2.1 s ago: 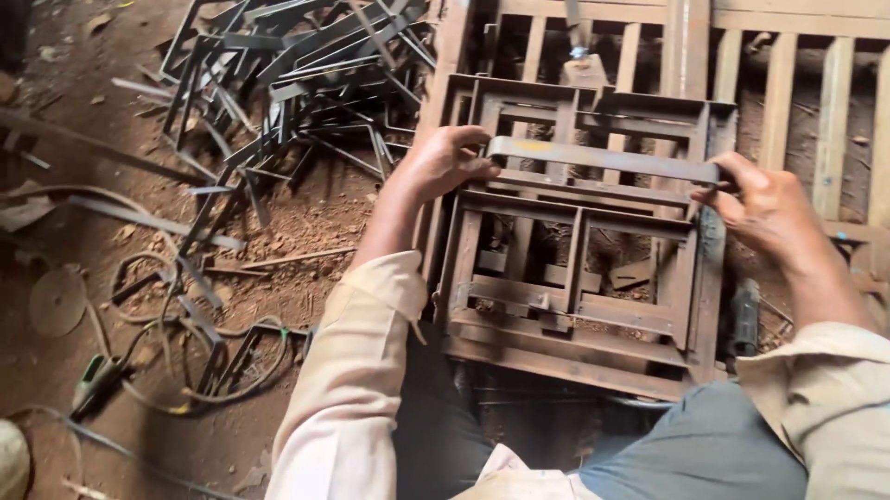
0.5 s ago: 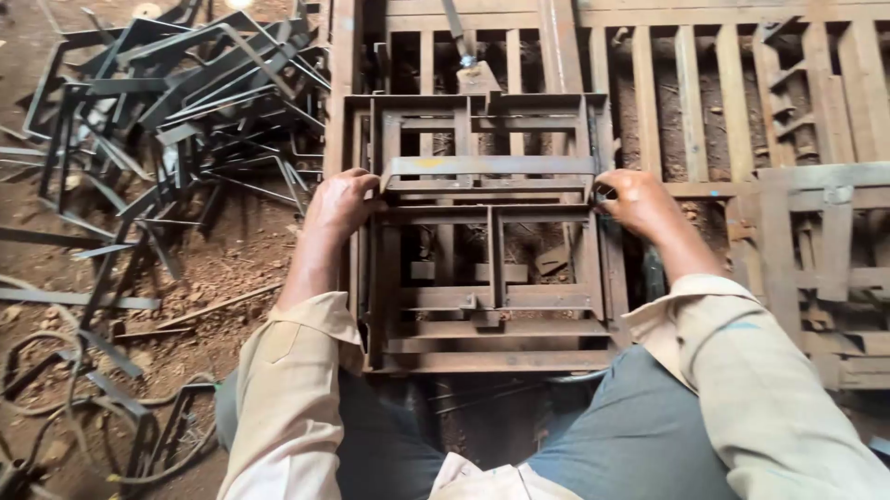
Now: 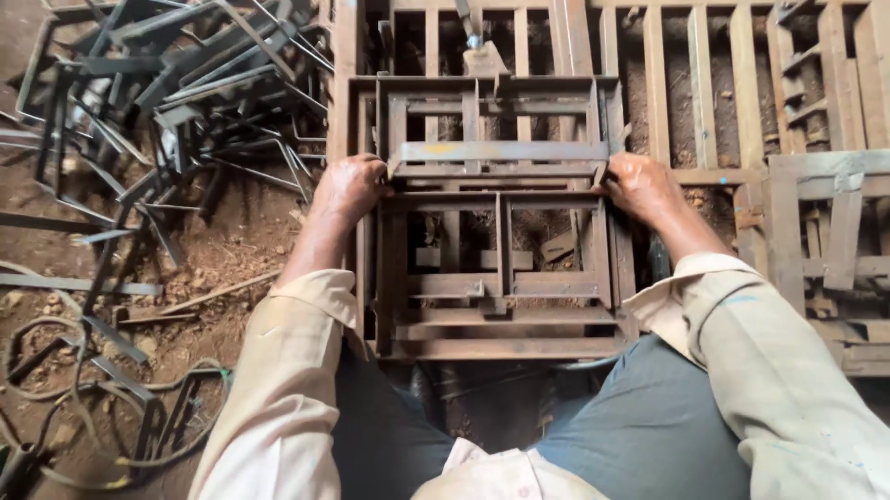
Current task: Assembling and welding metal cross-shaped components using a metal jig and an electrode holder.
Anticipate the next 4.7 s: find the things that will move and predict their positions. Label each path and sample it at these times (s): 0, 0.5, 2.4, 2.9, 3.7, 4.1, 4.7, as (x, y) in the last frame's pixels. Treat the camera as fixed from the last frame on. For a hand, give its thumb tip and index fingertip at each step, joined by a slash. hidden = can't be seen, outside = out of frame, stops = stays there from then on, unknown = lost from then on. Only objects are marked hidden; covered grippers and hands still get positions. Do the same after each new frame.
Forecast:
bent steel strip with yellow patch: (501, 150) (500, 153) hidden hidden (543, 150) (507, 144) (458, 241)
bent steel strip with yellow streak: (295, 169) (295, 169) (295, 169) (300, 170) (280, 178) (219, 283) (259, 208)
left hand: (392, 202)/(381, 184) (381, 193)/(378, 184) (236, 289)/(236, 289) (324, 237)/(317, 237) (291, 218)/(291, 223) (236, 333)/(225, 361) (308, 421)/(307, 394)

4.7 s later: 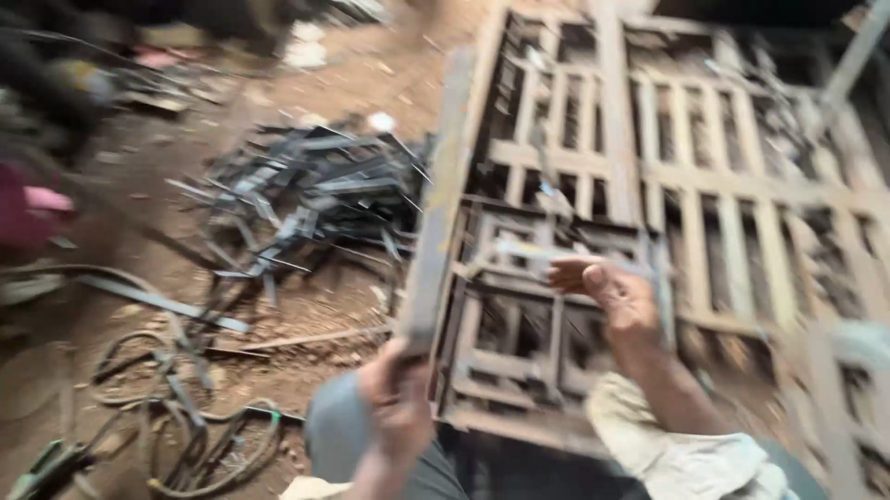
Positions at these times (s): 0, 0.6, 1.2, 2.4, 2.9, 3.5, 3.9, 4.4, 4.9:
bent steel strip with yellow patch: (570, 260) (594, 257) (594, 252) (594, 254) (600, 253) (609, 252) (600, 253) stops
bent steel strip with yellow streak: (438, 201) (651, 254) (614, 248) (595, 263) (594, 253) (597, 254) (593, 261) (589, 265) (585, 266)
left hand: (419, 368)/(418, 351) (536, 271)/(526, 249) (529, 251)/(519, 235) (524, 251)/(513, 237) (524, 249)/(512, 229) (565, 277)/(592, 261) (557, 272)/(588, 260) (566, 275)/(586, 252) (572, 284)/(584, 256)
right hand: (596, 271)/(561, 263) (657, 319)/(631, 325) (618, 302)/(598, 311) (593, 300)/(578, 316) (587, 296)/(574, 314) (587, 297)/(573, 308) (565, 352)/(570, 334) (563, 368)/(562, 359) (560, 367)/(561, 357)

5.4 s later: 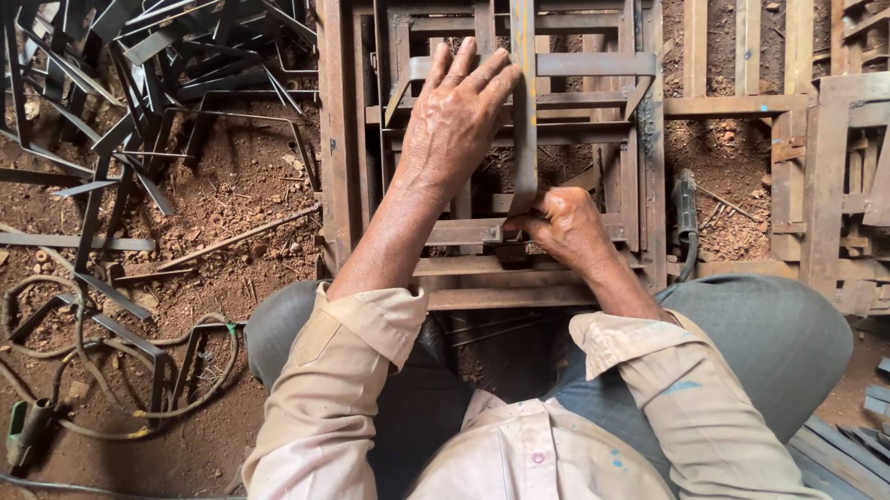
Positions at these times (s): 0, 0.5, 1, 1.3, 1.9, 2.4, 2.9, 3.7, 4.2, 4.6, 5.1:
bent steel strip with yellow patch: (531, 65) (532, 65) (532, 62) (534, 60) (543, 66) (541, 74) (512, 71) (518, 90) (530, 63) stops
bent steel strip with yellow streak: (524, 81) (522, 70) (523, 70) (526, 69) (515, 74) (514, 78) (514, 78) (514, 78) (514, 78) (516, 70) (518, 62)
left hand: (502, 106)/(514, 64) (468, 75)/(499, 43) (470, 71)/(502, 40) (473, 69)/(504, 40) (502, 75)/(502, 47) (483, 97)/(464, 45) (381, 114)/(371, 92) (385, 125)/(376, 94) (463, 87)/(459, 31) (497, 80)/(493, 43) (493, 82)/(490, 48)
right hand: (512, 223)/(508, 208) (512, 227)/(512, 213) (514, 226)/(514, 212) (510, 225)/(513, 209) (509, 243)/(534, 230) (646, 130)/(665, 120) (620, 109)/(641, 91) (620, 111)/(632, 96) (554, 118)/(543, 122) (518, 127)/(504, 130) (518, 128)/(501, 126)

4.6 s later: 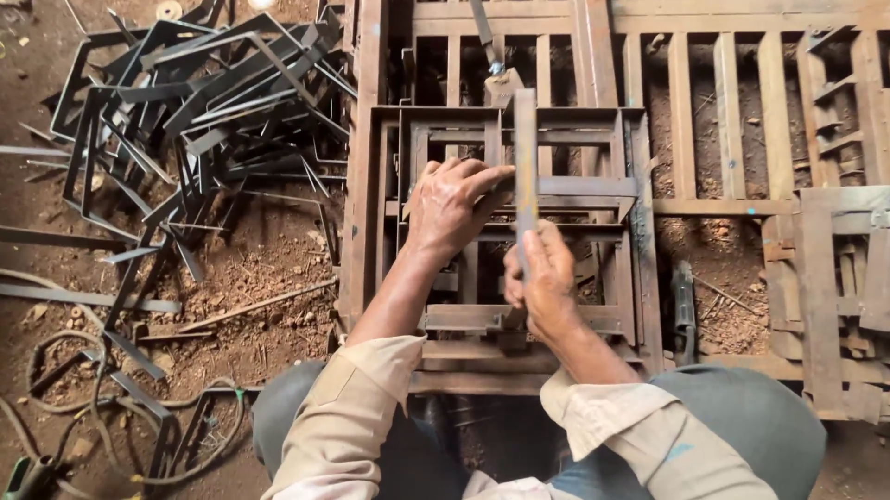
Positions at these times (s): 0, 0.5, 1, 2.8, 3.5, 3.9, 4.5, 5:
bent steel strip with yellow streak: (526, 183) (528, 178) (531, 191) (545, 204) (545, 204) (541, 191) (548, 201) (549, 202)
left hand: (510, 194)/(508, 167) (507, 195)/(505, 170) (507, 206)/(505, 175) (462, 256)/(452, 217) (455, 270)/(449, 261) (525, 328)/(515, 312) (527, 331)/(518, 320) (528, 331)/(517, 326)

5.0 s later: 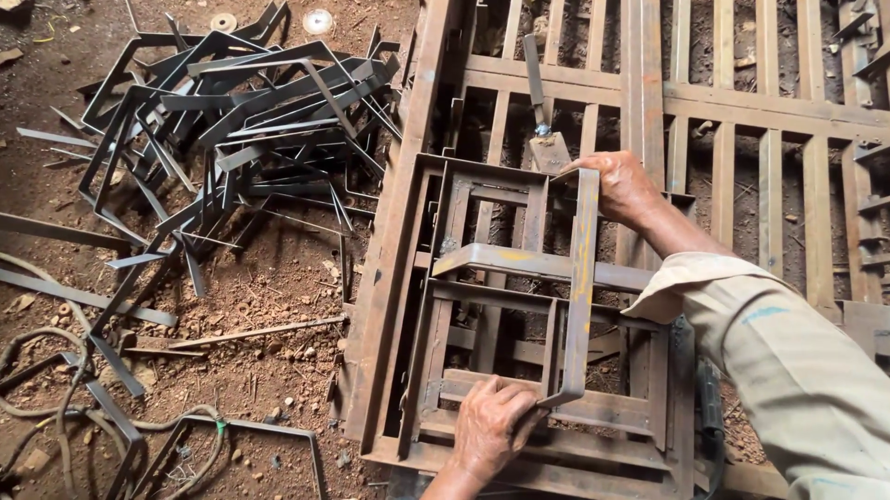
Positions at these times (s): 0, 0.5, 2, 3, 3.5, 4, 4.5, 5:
bent steel strip with yellow streak: (581, 281) (577, 282) (560, 283) (559, 276) (558, 280) (569, 281) (564, 277) (559, 271)
left hand: (544, 410)/(533, 403) (537, 415)/(531, 405) (560, 292)/(562, 248) (548, 280)/(552, 244) (550, 283)/(555, 246) (492, 352)/(491, 339) (526, 406)/(522, 401) (527, 406)/(525, 399)
right hand: (573, 184)/(564, 174) (567, 177)/(560, 175) (517, 383)/(510, 385) (513, 382)/(521, 397) (510, 388)/(517, 403) (609, 363)/(579, 344) (552, 358)/(531, 359) (548, 353)/(532, 361)

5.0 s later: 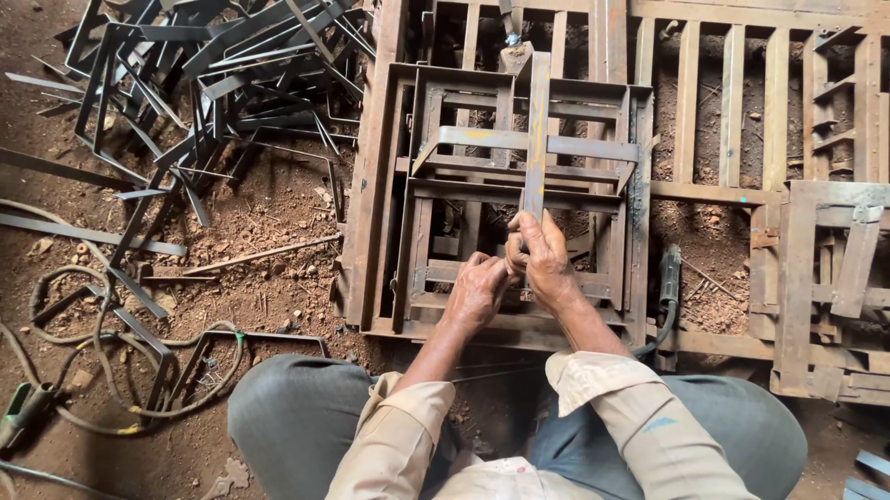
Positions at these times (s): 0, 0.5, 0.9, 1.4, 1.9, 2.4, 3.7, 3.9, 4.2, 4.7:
welding electrode holder: (670, 276) (670, 276) (670, 276) (670, 276) (670, 276) (649, 287) (700, 269) (703, 265) (712, 264) (732, 263)
left hand: (515, 276)/(513, 270) (498, 253)/(493, 243) (469, 86)/(446, 95) (467, 87)/(462, 92) (495, 143)/(469, 133) (519, 219)/(504, 225) (528, 213)/(525, 225) stops
right hand: (527, 214)/(514, 226) (592, 187)/(578, 200) (651, 75)/(637, 103) (623, 70)/(620, 103) (779, 185)/(780, 202) (643, 282)/(657, 303) (683, 282)/(682, 299) (682, 282)/(681, 300) (680, 280)/(678, 295) (703, 286)/(687, 289)

